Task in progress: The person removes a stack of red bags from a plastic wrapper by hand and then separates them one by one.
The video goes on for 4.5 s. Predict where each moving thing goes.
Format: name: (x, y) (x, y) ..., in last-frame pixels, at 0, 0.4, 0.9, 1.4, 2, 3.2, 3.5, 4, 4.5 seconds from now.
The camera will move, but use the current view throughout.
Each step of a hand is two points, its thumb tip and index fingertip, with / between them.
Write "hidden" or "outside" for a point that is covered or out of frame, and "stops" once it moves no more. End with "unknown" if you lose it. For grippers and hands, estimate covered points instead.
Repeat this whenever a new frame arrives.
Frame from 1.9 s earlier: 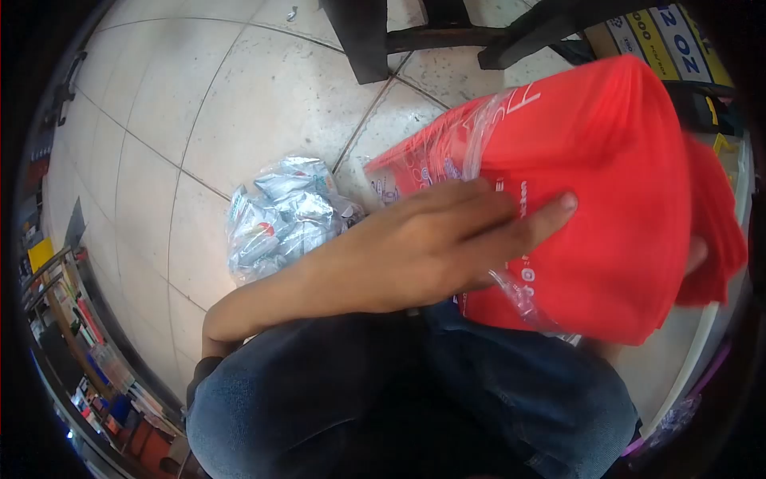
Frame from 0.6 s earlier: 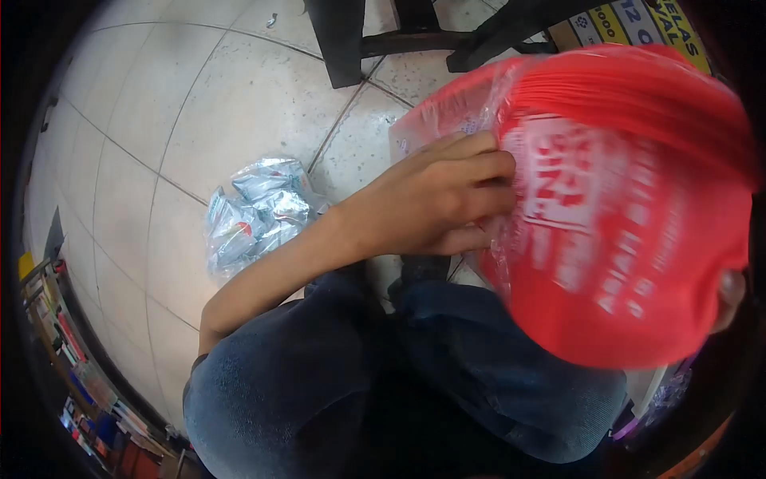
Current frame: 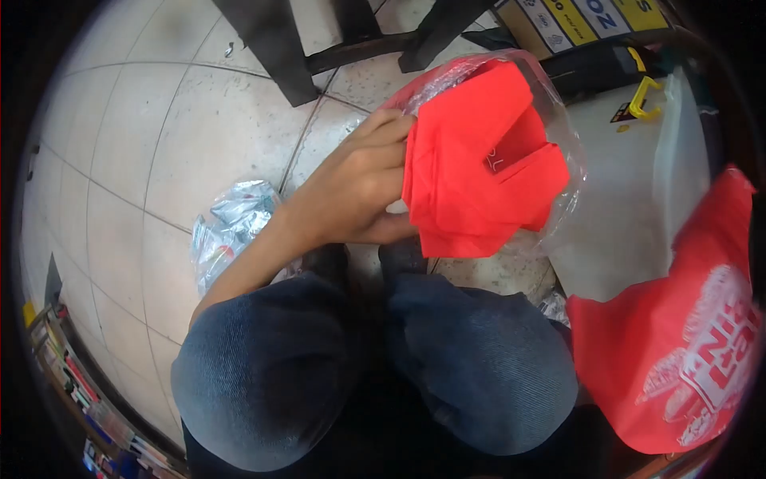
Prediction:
stack of red fabric bags: (676, 347) (635, 383) (597, 244) (539, 202) (463, 212) (503, 187) (511, 216) (409, 196) (455, 207)
clear printed plastic wrapper of red bags: (479, 78) (524, 131) (465, 197) (452, 183) (380, 225) (276, 111) (181, 154) (244, 161) (254, 140)
left hand: (426, 212)/(433, 182) (490, 199)/(520, 144) (541, 179)/(561, 149) (432, 268)/(424, 249) (382, 282)/(367, 276) unknown
right hand: (466, 383)/(448, 336) (563, 416)/(547, 383) (637, 233)/(639, 216) (568, 210)/(588, 184) (458, 166)/(418, 130) (533, 197)/(544, 155) (538, 223)/(550, 198) (406, 163)/(396, 157) (485, 212)/(476, 196)

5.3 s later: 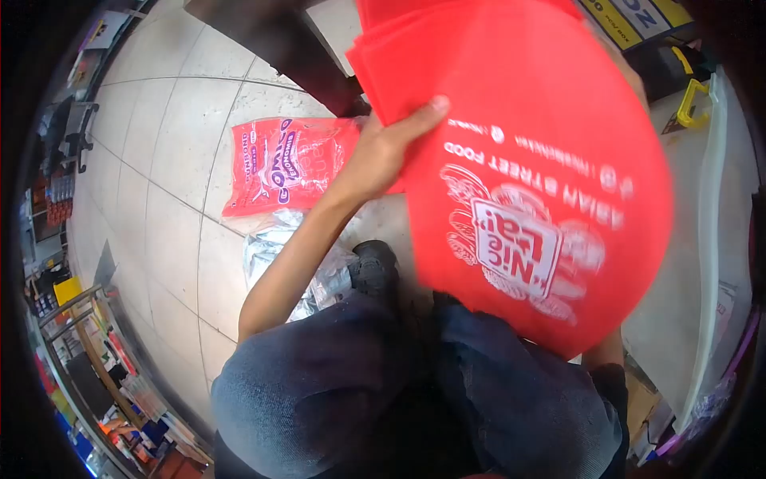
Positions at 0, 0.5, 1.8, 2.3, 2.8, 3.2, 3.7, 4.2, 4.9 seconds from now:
stack of red fabric bags: (527, 168) (466, 163) (464, 172) (460, 162) (410, 144) (435, 154) (414, 141) (423, 153) (468, 159)
left hand: (442, 100)/(445, 97) (379, 160)/(398, 144) (413, 194)/(417, 181) (340, 172)/(353, 148) (345, 107)/(349, 93) (357, 137)/(361, 134) (347, 130)/(350, 128) (460, 175)/(457, 151) (366, 158)/(333, 117)
right hand: (634, 45)/(558, 11) (520, 177)/(516, 150) (510, 194)/(519, 168) (537, 228)/(539, 193) (469, 179)/(483, 127) (514, 193)/(524, 151) (505, 227)/(486, 196) (476, 238)/(451, 210) (491, 235)/(485, 155)

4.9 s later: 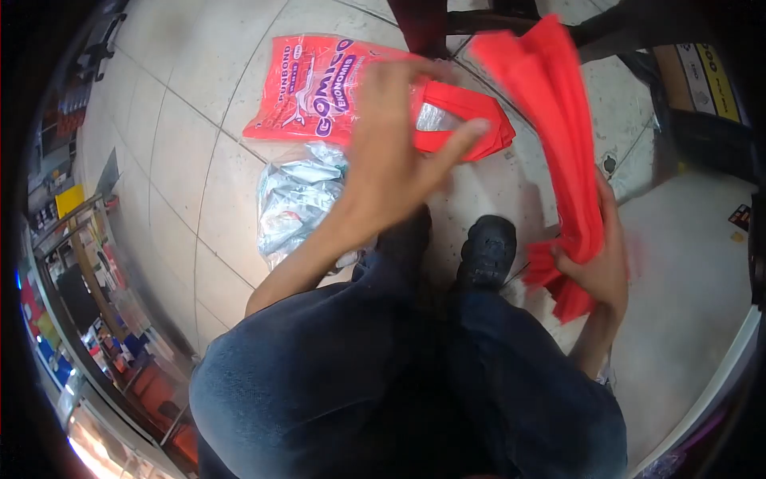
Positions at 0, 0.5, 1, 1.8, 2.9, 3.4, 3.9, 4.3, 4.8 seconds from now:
stack of red fabric bags: (565, 162) (471, 152) (458, 155) (424, 173) (417, 165) (429, 150) (561, 241) (577, 370) (343, 74)
clear printed plastic wrapper of red bags: (321, 92) (327, 81) (344, 84) (344, 90) (344, 90) (377, 71) (426, 127) (411, 223) (426, 222)
left hand: (462, 121)/(439, 55) (347, 91)/(343, 77) (390, 143)/(401, 122) (368, 162)/(380, 128) (410, 149)/(422, 131) (376, 91)/(392, 86) (313, 63)/(348, 66) (419, 183)/(388, 8) (286, 68)/(289, 0)
right hand: (560, 253)/(583, 165) (507, 216)/(490, 143) (448, 179)/(432, 115) (404, 150)/(415, 94) (418, 118)/(414, 95) (416, 160)/(436, 84) (692, 359)/(658, 137) (745, 311)/(676, 96) unknown

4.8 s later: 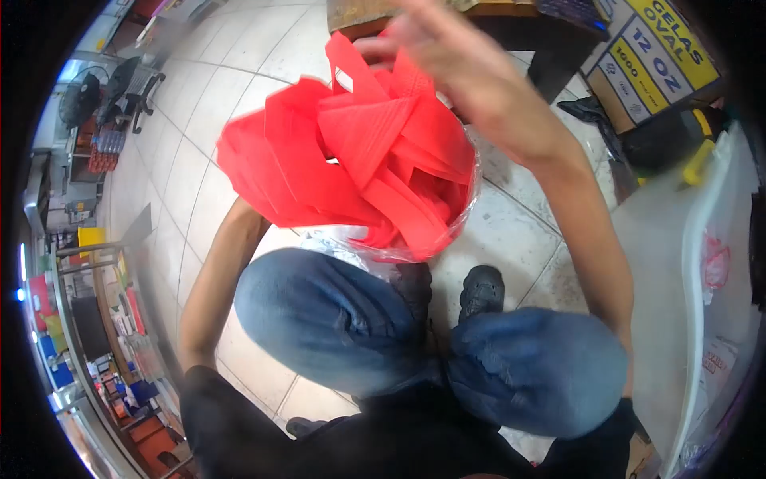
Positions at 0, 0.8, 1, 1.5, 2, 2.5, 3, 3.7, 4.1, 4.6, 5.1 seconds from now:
stack of red fabric bags: (365, 162) (390, 158) (412, 153) (398, 146) (454, 125) (447, 152) (430, 160) (406, 163) (423, 161) (401, 156) (413, 169)
clear printed plastic wrapper of red bags: (413, 239) (405, 251) (425, 236) (414, 246) (442, 255) (419, 296) (404, 291) (390, 302) (407, 291) (397, 299) (397, 290)
left hand: (338, 156)/(337, 119) (400, 278)/(417, 227) (380, 189)/(372, 148) (393, 173)/(392, 153) (410, 200)/(404, 90) (437, 149)/(418, 161) (459, 210)/(396, 108) (362, 177)/(374, 129) (366, 160)/(376, 129) (405, 152)/(352, 104) (312, 171)/(342, 152)
right hand: (391, 41)/(377, 27) (428, 202)/(432, 157) (503, 165)/(493, 137) (407, 249)/(454, 157) (481, 202)/(500, 140) (455, 232)/(468, 35) (463, 140)/(456, 93) (481, 119)/(461, 41) (500, 146)/(473, 124) (465, 174)/(454, 160) (491, 142)/(494, 136)

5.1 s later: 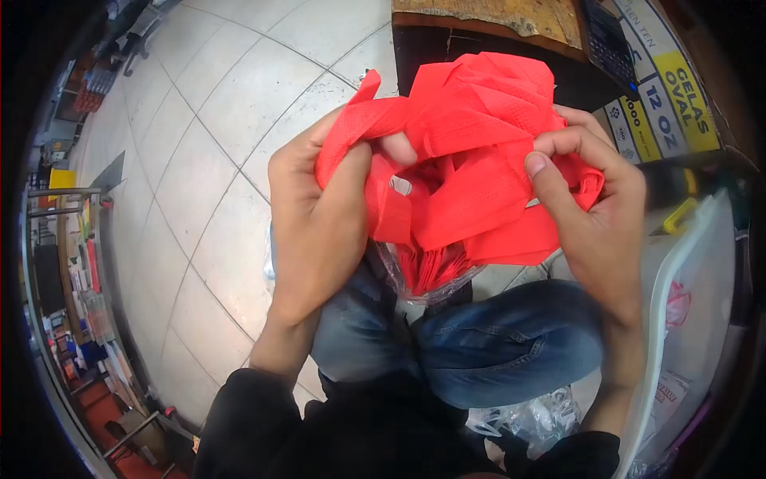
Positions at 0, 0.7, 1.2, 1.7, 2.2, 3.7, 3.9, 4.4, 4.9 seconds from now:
stack of red fabric bags: (467, 174) (459, 173) (449, 169) (483, 177) (470, 181) (442, 168) (442, 173) (449, 173) (441, 160)
clear printed plastic wrapper of red bags: (429, 287) (424, 288) (442, 255) (431, 288) (423, 297) (416, 251) (419, 272) (412, 286) (415, 287)
left hand: (363, 149)/(402, 138) (403, 159)/(390, 143) (277, 148)/(237, 92) (382, 195)/(433, 128) (450, 153)/(451, 104) (260, 179)/(293, 161) (288, 177)/(313, 173) (394, 164)/(397, 97) (408, 174)/(404, 156)
right hand: (535, 168)/(538, 163) (514, 175)/(518, 160) (586, 161)/(601, 105) (534, 183)/(532, 120) (490, 176)/(494, 177) (570, 122)/(574, 140) (543, 128)/(546, 147) (486, 160)/(493, 149) (469, 201)/(471, 154)

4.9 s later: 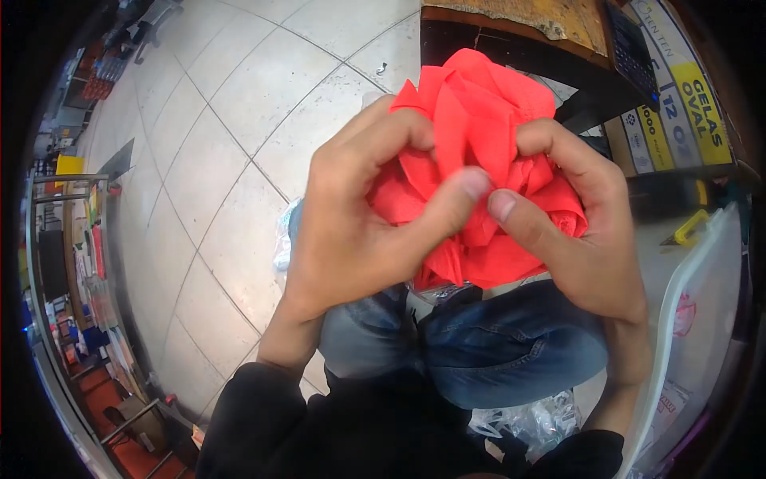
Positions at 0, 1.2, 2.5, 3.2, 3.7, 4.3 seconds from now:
clear printed plastic wrapper of red bags: (440, 291) (449, 289) (443, 291) (456, 277) (401, 112) (462, 260)
left hand: (438, 174)/(434, 155) (449, 198)/(445, 163) (452, 187)/(433, 161) (450, 183)/(435, 178) (476, 210)/(463, 190) (308, 145)/(312, 161)
right hand: (499, 206)/(504, 158) (497, 216)/(490, 166) (501, 202)/(509, 113) (528, 160)/(527, 124) (515, 163)/(532, 161) (606, 148)/(601, 154)

